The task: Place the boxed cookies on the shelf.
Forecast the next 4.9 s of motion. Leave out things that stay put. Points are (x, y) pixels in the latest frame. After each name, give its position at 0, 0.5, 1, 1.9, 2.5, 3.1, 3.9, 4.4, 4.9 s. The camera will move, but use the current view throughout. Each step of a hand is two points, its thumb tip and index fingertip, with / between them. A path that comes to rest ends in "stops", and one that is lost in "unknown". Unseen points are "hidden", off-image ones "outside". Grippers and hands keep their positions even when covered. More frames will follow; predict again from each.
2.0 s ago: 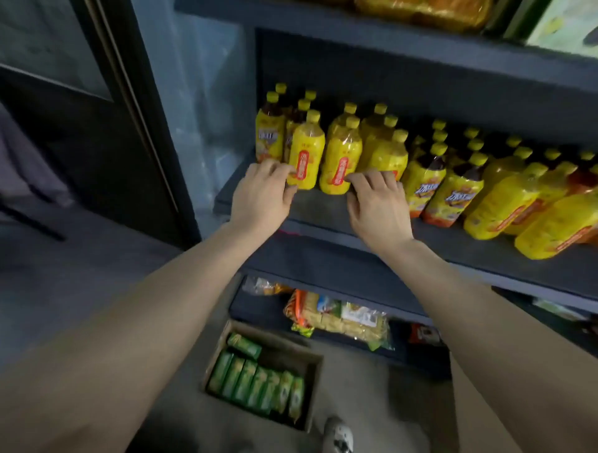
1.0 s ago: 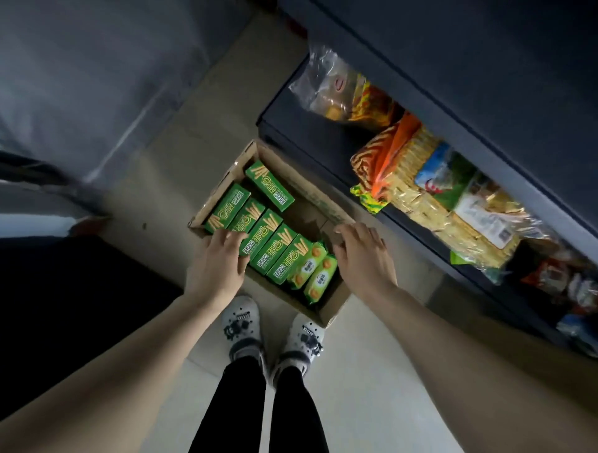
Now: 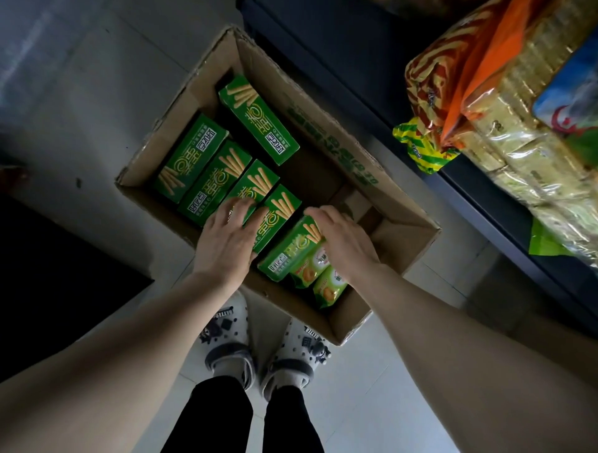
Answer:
green egg roll box: (291, 249) (301, 258) (428, 244) hidden hidden hidden hidden hidden hidden
green egg roll box: (274, 215) (279, 213) (259, 234) hidden hidden hidden hidden hidden hidden
left hand: (251, 257)/(257, 209) (274, 245)/(249, 219) (225, 205)/(179, 153) unknown
right hand: (334, 245)/(308, 208) (347, 249)/(312, 219) (472, 216)/(488, 194) unknown

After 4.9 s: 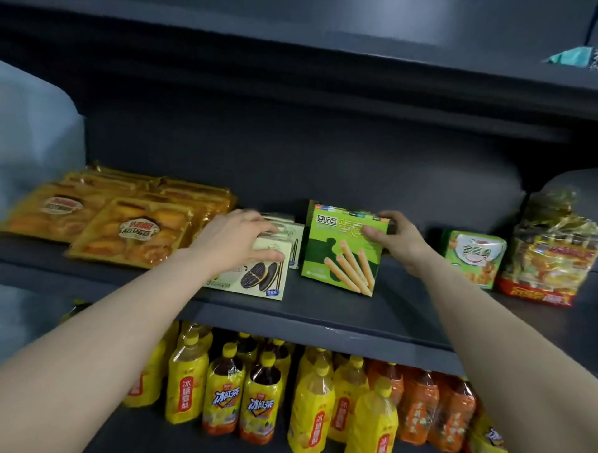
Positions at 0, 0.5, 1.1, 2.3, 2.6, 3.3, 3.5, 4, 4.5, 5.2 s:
green egg roll box: (343, 249) (333, 242) (306, 249) stops
left hand: (286, 255)/(276, 229) (286, 261)/(278, 225) (218, 246)/(220, 211) outside outside outside outside outside outside outside
right hand: (364, 230)/(374, 217) (357, 236)/(362, 216) (301, 243)/(304, 218) outside outside outside outside outside outside outside

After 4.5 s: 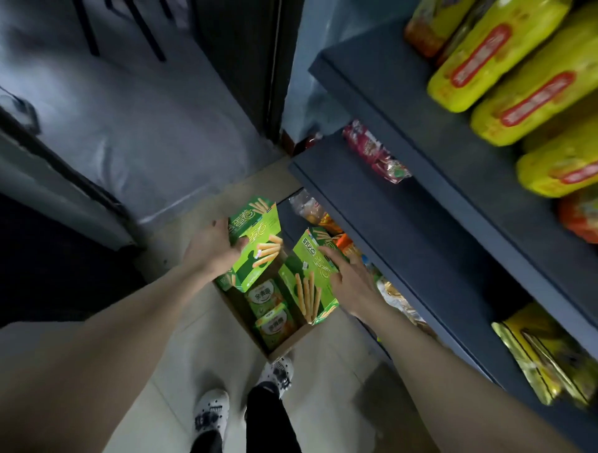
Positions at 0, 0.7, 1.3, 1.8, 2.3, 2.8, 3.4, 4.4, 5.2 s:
green egg roll box: (311, 277) outside hidden hidden hidden hidden hidden hidden hidden
green egg roll box: (255, 243) (405, 200) hidden hidden hidden hidden hidden hidden hidden
left hand: (247, 236)/(228, 225) (539, 175)/(491, 93) unknown
right hand: (336, 270)/(319, 243) outside unknown

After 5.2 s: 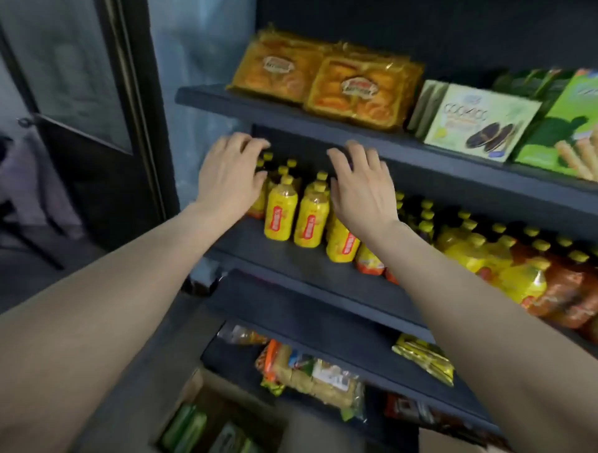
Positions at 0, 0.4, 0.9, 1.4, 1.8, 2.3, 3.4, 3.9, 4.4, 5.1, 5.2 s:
green egg roll box: (192, 432) (192, 432) (192, 432) (192, 432) (192, 447) (226, 408) (309, 324) (545, 233) outside outside outside
green egg roll box: (177, 426) (177, 426) (177, 426) (177, 426) (180, 422) (182, 422) (242, 308) (389, 206) outside outside outside
left hand: (263, 172)/(263, 142) (171, 306)/(170, 286) (178, 427)/(174, 411) (175, 443)/(170, 426) (172, 444)/(165, 429) (176, 436)/(164, 434) (233, 289)/(249, 268) (400, 160)/(403, 146) outside outside outside
right hand: (340, 184)/(338, 156) (237, 312)/(229, 290) (224, 397)/(212, 382) (213, 426)/(192, 413) (213, 431)/(196, 427) (231, 411)/(241, 399) (318, 307)/(321, 278) outside/(597, 174) outside outside outside

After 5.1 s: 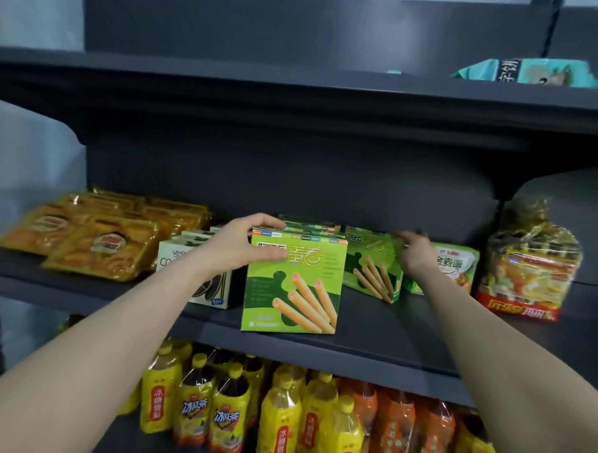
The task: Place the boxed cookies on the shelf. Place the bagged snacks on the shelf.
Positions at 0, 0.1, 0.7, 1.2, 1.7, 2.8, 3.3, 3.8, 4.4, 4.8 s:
green egg roll box: (372, 264) (371, 262) (359, 237) hidden hidden hidden hidden hidden hidden hidden
green egg roll box: (293, 281) (293, 281) (399, 293) (377, 270) (370, 262) (372, 266) stops
left hand: (288, 253)/(288, 227) (288, 254)/(288, 227) (322, 248)/(322, 214) (306, 272)/(303, 221) (307, 257)/(303, 222) (297, 252)/(302, 219) (294, 252)/(299, 217) (174, 302)/(179, 264) outside outside
right hand: (405, 247)/(392, 232) (409, 249)/(395, 230) (427, 281)/(425, 263) (397, 264)/(413, 234) (402, 250)/(402, 228) (394, 264)/(412, 232) (388, 267)/(394, 236) (253, 312)/(256, 278) outside outside

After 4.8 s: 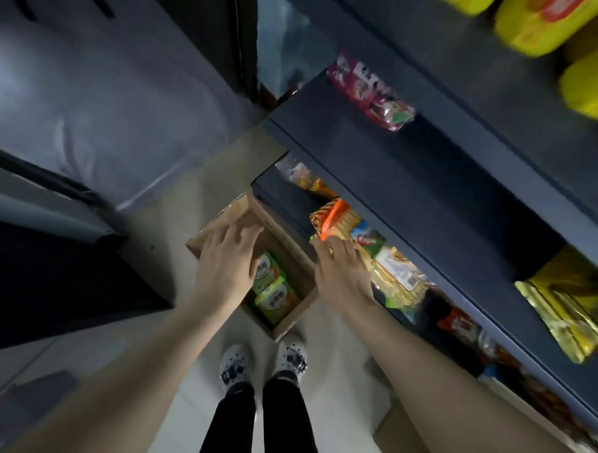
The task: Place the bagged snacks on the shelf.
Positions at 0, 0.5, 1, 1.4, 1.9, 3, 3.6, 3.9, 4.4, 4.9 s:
green bag of ring biscuits: (266, 272) (266, 272) (264, 271) (265, 273) (241, 248) outside hidden hidden hidden hidden
green bag of ring biscuits: (277, 300) (277, 300) (277, 300) (273, 300) (282, 279) hidden hidden hidden hidden hidden
left hand: (260, 262)/(258, 229) (255, 287)/(250, 267) (257, 276)/(253, 263) (262, 278)/(255, 270) (238, 253)/(223, 230) outside unknown
right hand: (321, 268)/(316, 242) (293, 285)/(281, 270) (290, 291)/(275, 276) (287, 290)/(275, 279) (289, 284)/(289, 261) unknown

